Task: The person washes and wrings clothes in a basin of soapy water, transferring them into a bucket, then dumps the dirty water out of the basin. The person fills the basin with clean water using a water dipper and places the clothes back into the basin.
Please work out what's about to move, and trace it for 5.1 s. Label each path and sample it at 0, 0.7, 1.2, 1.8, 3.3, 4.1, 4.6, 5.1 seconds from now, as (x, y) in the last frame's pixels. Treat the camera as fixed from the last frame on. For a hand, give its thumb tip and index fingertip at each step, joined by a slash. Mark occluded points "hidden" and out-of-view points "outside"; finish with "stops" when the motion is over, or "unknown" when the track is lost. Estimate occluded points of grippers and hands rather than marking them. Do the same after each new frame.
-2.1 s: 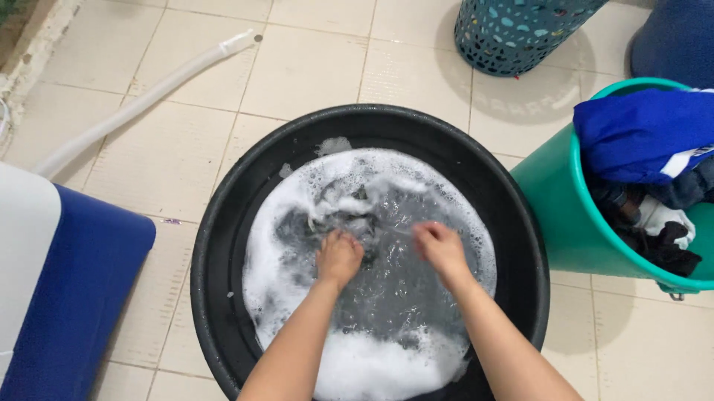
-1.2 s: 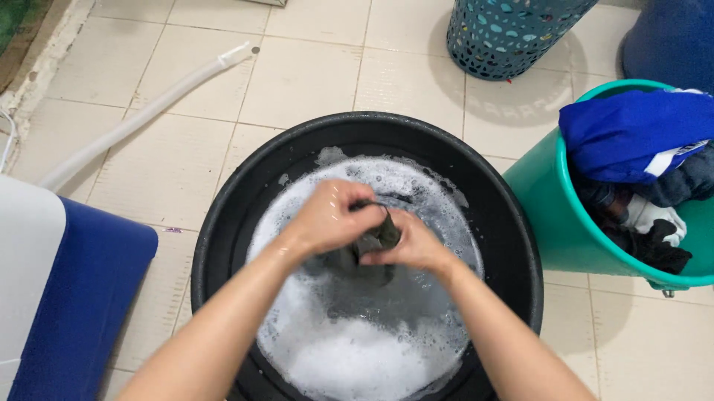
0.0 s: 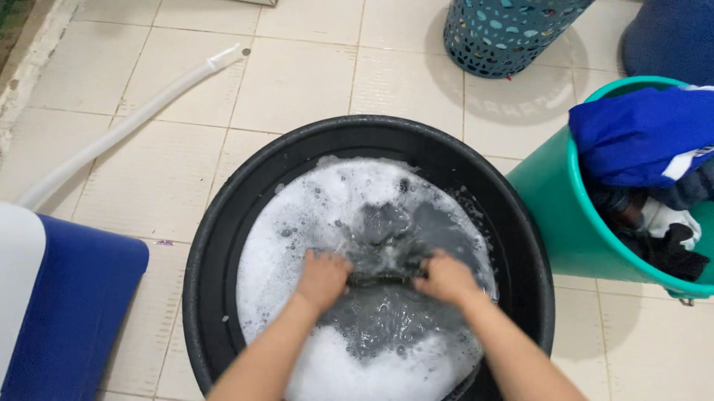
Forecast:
gray and olive drawstring garment: (385, 264) (395, 235) (395, 230) (392, 217) (374, 281) (609, 212) (674, 254) (674, 254)
left hand: (340, 275)/(347, 262) (356, 242)/(354, 230) (418, 261)/(392, 205) (387, 194)/(395, 181) (470, 258)/(453, 257) (464, 183)/(449, 201) (464, 221)/(453, 221) (356, 232)/(354, 227)
right hand: (419, 286)/(424, 266) (423, 251)/(428, 240) (405, 257)/(401, 236) (428, 232)/(438, 212) (364, 365)/(387, 361) outside (611, 227)/(671, 193) (598, 218)/(649, 184)

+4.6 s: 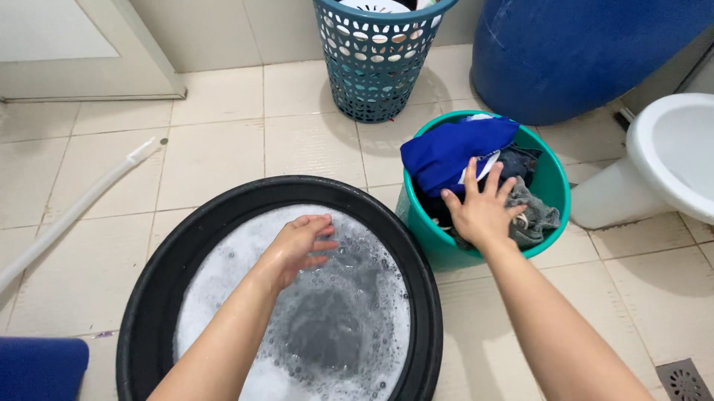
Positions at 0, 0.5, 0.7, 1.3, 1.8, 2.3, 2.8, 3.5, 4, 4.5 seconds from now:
small black cloth: hidden hidden hidden hidden (234, 274) (280, 270) (298, 292) (278, 247) (298, 229) (396, 169)
left hand: (327, 217)/(329, 221) (252, 250)/(257, 247) (222, 258)/(225, 254) (222, 251)/(220, 247) (242, 253)/(249, 250) (251, 247)/(265, 256) (282, 297)/(263, 259) (275, 252)/(281, 258) (298, 255)/(316, 284) (301, 261)/(299, 257)
right hand: (442, 193)/(473, 158) (437, 190)/(463, 156) (364, 190)/(366, 159) (314, 293)/(309, 283) (217, 278)/(232, 285) (307, 232)/(313, 239) (304, 276)/(303, 275) (298, 223)/(290, 221) (312, 207)/(305, 232) (380, 156)/(390, 153)

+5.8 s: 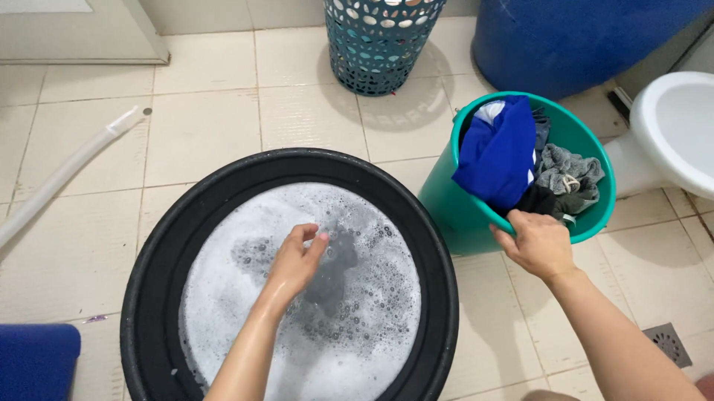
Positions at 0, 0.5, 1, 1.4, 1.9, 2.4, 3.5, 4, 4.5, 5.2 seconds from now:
black plastic basin: (290, 301) (290, 301) (290, 301) (290, 301) (290, 301) (290, 301) (290, 301) (319, 298) (312, 295) (347, 256)
teal bucket of clothes: (522, 175) (533, 174) (521, 176) (539, 246) (565, 390) outside stops
left hand: (325, 235)/(313, 226) (319, 231)/(306, 219) (384, 263)/(367, 243) (429, 319)/(406, 294) outside/(428, 356) outside (140, 360)/(128, 322) (181, 377)/(149, 375) (144, 369)/(151, 399) (219, 289)/(208, 320)
right hand: (491, 226)/(516, 230) (490, 231)/(516, 237) (486, 245)/(500, 246) (513, 329)/(527, 325) outside outside (297, 389)/(313, 348) (318, 376)/(330, 342) (306, 393)/(326, 347) outside/(290, 342)

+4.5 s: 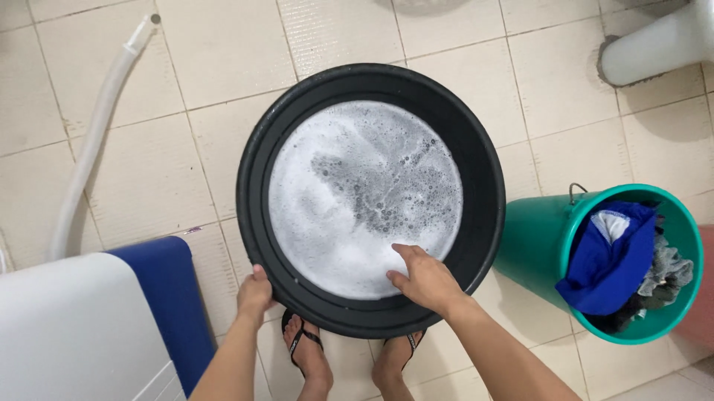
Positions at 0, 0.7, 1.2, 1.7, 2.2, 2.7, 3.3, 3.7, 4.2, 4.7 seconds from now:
black plastic basin: (371, 200) (415, 182) (447, 152) (462, 141) (470, 129) (507, 117) (578, 79) (519, 60) (473, 86) (416, 102)
left hand: (257, 263)/(265, 280) (323, 217)/(316, 238) (405, 168)/(359, 121) (531, 148)/(515, 91) (540, 125)/(518, 65) outside outside outside (415, 52)/(387, 1) (450, 108)/(417, 62)
right hand: (391, 276)/(398, 244) (379, 321)/(385, 250) (427, 256)/(442, 228) (486, 237)/(500, 219) (493, 194)/(499, 194) (640, 99)/(611, 132) outside (578, 75)/(585, 79) (446, 108)/(464, 101) (558, 172)/(562, 172)

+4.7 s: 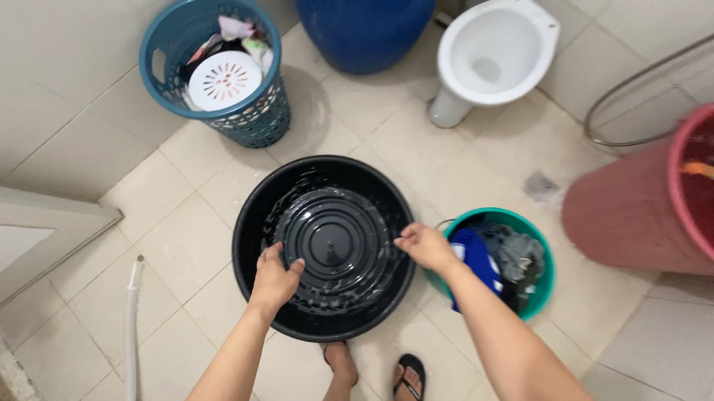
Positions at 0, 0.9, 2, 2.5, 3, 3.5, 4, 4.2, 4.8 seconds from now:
green water dipper: hidden outside outside outside (682, 172) outside (619, 149) (538, 175) (403, 217)
left hand: (301, 260)/(277, 243) (454, 265)/(430, 241) (631, 170)/(595, 156) (628, 170)/(598, 158) (607, 179)/(580, 168) (567, 185)/(540, 185) (454, 221)/(443, 219) (407, 227)/(396, 222) (283, 293)/(284, 286)
right hand: (396, 244)/(405, 237) (701, 293)/(684, 294) outside outside/(687, 194) (643, 200)/(652, 209) (700, 185)/(701, 198) (629, 198)/(648, 213) (562, 218)/(583, 229) (440, 258)/(454, 262)

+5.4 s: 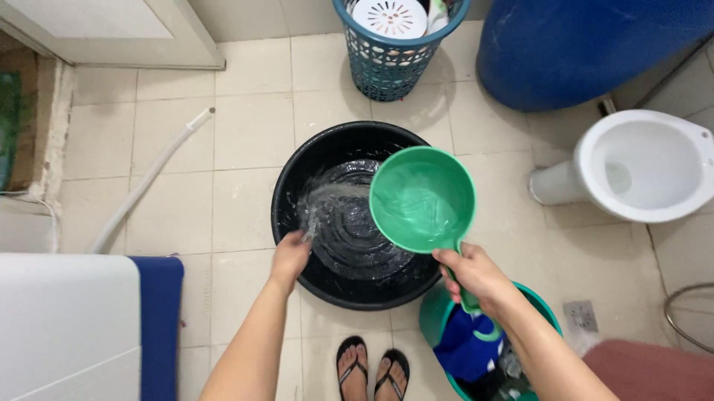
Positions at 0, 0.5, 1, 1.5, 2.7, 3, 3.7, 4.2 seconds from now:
black plastic basin: (359, 215) (368, 208) (365, 196) (311, 213) (332, 214) (388, 176) (412, 175) (412, 175)
green water dipper: (423, 200) (408, 237) (436, 220) (484, 243) (508, 268) (513, 267) (501, 240) (544, 225)
left hand: (310, 241)/(304, 233) (318, 274)/(301, 275) (316, 246)/(312, 248) (334, 189)/(322, 191) (370, 192)/(357, 185) (331, 181)/(327, 184) (376, 232)/(372, 230) (372, 233)/(371, 229)
right hand: (435, 251)/(444, 266) (426, 265)/(435, 273) (450, 268)/(459, 279) (494, 290)/(495, 302) (517, 313)/(519, 327) (514, 310)/(519, 326) (496, 288)/(497, 294) (523, 275)/(527, 266)

